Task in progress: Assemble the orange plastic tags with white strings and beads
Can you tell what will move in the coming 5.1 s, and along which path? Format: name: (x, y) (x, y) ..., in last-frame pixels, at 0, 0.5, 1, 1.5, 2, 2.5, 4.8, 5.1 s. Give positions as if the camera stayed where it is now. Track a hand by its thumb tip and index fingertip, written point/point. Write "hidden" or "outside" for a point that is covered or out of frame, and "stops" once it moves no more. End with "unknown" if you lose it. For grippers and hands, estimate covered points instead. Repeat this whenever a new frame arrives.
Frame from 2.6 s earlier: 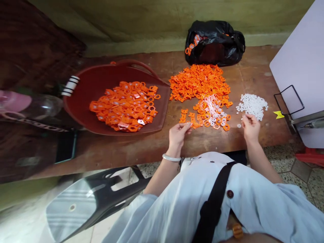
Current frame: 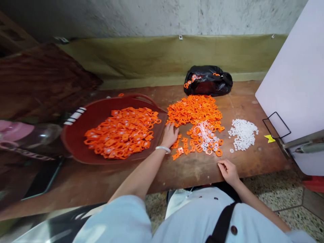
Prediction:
left hand: (177, 129)/(174, 124) (176, 131)/(176, 126) (175, 132)/(174, 128) (173, 135)/(171, 133) (171, 139)/(170, 136) (167, 142)/(168, 139) (166, 142)/(167, 140) (183, 149)/(179, 139)

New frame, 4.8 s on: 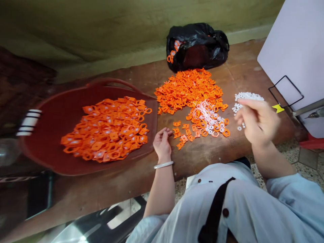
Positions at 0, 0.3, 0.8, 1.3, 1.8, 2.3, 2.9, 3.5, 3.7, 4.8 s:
small bunch of orange tag halves: (183, 134) (186, 133) (193, 128) (187, 132) stops
white spool with string: hidden hidden (207, 128) (182, 126) (163, 130) (203, 140) (206, 140) (208, 140) (209, 140) (203, 137)
orange pull ring: hidden hidden hidden (216, 140) (219, 129) (207, 156) (208, 157) (209, 157) (209, 157) hidden
left hand: (166, 131)/(166, 129) (187, 135)/(179, 125) (198, 132)/(199, 129) (187, 128)/(182, 127) (166, 129)/(163, 130) (204, 143)/(204, 139) (207, 142)/(206, 143) (212, 145)/(211, 139) (212, 144)/(210, 141) (202, 139)/(202, 136)

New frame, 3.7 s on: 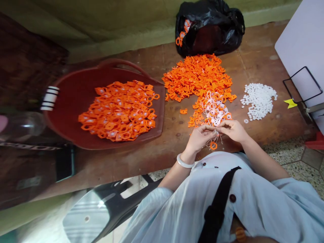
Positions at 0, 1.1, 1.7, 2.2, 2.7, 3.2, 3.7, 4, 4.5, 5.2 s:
white spool with string: (215, 129) (209, 126) (209, 125) (209, 126) (214, 131) (214, 132) (221, 129) (229, 132) (224, 124) (216, 129)
orange pull ring: (213, 145) hidden hidden hidden (220, 128) (221, 131) (223, 134) (232, 137) (226, 130) (214, 134)
orange tag casing: hidden hidden hidden hidden hidden hidden hidden (176, 96) (186, 106) (210, 131)
left hand: (218, 133)/(216, 130) (208, 127)/(209, 125) (209, 127)/(209, 126) (209, 128)/(209, 126) (213, 135)/(215, 136) (217, 134)/(217, 131) (213, 126)/(209, 119) (180, 99)/(178, 96) (210, 124)/(210, 120) (211, 134)/(208, 125)
right hand: (215, 129)/(218, 130) (213, 132)/(211, 135) (213, 134)/(214, 139) (210, 135)/(212, 139) (212, 134)/(216, 133) (216, 130)/(220, 132) (223, 130)/(224, 128) (231, 131)/(232, 131) (224, 126)/(226, 125) (216, 131)/(218, 125)

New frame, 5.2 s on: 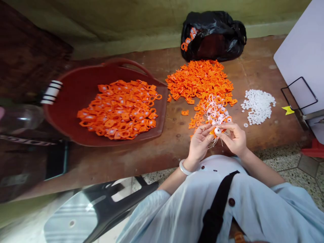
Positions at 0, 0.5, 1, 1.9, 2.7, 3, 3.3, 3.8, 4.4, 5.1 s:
white spool with string: (218, 131) (218, 135) (218, 138) (218, 128) (214, 131) (212, 129) (210, 128) (204, 132) (205, 130) (214, 133)
orange pull ring: (215, 136) (224, 136) (222, 135) (219, 135) (216, 137) (216, 137) (211, 137) (206, 138) (207, 137) (215, 141)
orange tag casing: (212, 132) (212, 135) (214, 139) (215, 128) (213, 131) (212, 130) (210, 129) (201, 132) (203, 130) (213, 133)
small white bead: hidden hidden hidden (236, 115) (216, 129) (215, 130) (212, 129) hidden hidden hidden
orange tag cover: hidden hidden hidden hidden hidden hidden (235, 100) (229, 99) (233, 105) (221, 130)
left hand: (213, 135)/(209, 127) (213, 137)/(213, 128) (215, 141)/(215, 131) (217, 131)/(214, 127) (215, 133)/(211, 130) (214, 133)/(210, 130) (211, 133)/(209, 130) (201, 135)/(199, 130) (202, 132)/(200, 128) (211, 133)/(210, 129)
right hand: (218, 133)/(219, 127) (219, 138)/(218, 131) (219, 140)/(217, 140) (235, 116)/(234, 116) (221, 133)/(213, 131) (221, 136)/(212, 134) (217, 137)/(208, 132) (227, 104)/(222, 102) (230, 108)/(232, 107) (223, 133)/(222, 127)

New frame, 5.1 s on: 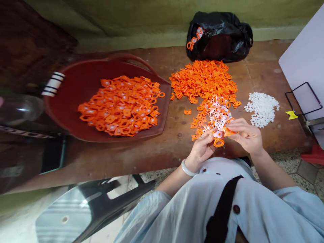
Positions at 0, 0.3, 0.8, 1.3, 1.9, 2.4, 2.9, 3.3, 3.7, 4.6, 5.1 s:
orange pull ring: (219, 143) (220, 144) (221, 143) (221, 144) (226, 137) (224, 131) (223, 128) (230, 131) (236, 131) (247, 123) (216, 144)
orange tag casing: (217, 135) (218, 136) (220, 134) (219, 134) (219, 137) (219, 131) (217, 127) (219, 130) (201, 126) (204, 135) (211, 143)
orange tag cover: (228, 132) (221, 134) (221, 134) (220, 135) hidden hidden hidden hidden hidden hidden hidden
left hand: (215, 135)/(214, 131) (216, 135)/(215, 134) (218, 135)/(216, 134) (217, 135)/(214, 137) (221, 140)/(217, 135) (218, 134)/(218, 132) (217, 130)/(213, 126) (215, 131)/(209, 128) (206, 129)/(200, 128) (205, 133)/(200, 133) (210, 142)/(209, 138)
right hand: (228, 135)/(227, 129) (222, 138)/(220, 132) (224, 137)/(223, 131) (223, 137)/(221, 133) (219, 143)/(219, 133) (220, 135)/(224, 136) (220, 130)/(220, 129) (228, 131)/(233, 129) (233, 129)/(236, 130) (247, 122)/(246, 120) (205, 152)/(203, 138)

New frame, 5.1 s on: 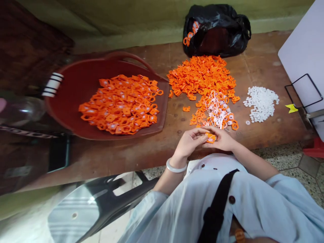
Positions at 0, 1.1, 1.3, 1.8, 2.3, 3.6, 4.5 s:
orange pull ring: (215, 138) hidden hidden hidden hidden (168, 109) hidden
orange tag casing: (210, 138) (206, 126) (198, 124) (205, 127) (211, 130) (161, 113) hidden
left hand: (209, 136)/(208, 133) (204, 127)/(202, 125) (198, 123)/(196, 123) (203, 126)/(202, 125) (210, 130)/(207, 127) (161, 116)/(162, 118) (183, 122)/(179, 118)
right hand: (205, 147)/(202, 133) (215, 136)/(227, 141) (218, 138)/(230, 143) (219, 132)/(231, 137) (213, 132)/(221, 134) (216, 130)/(216, 126) (228, 109)/(229, 108)

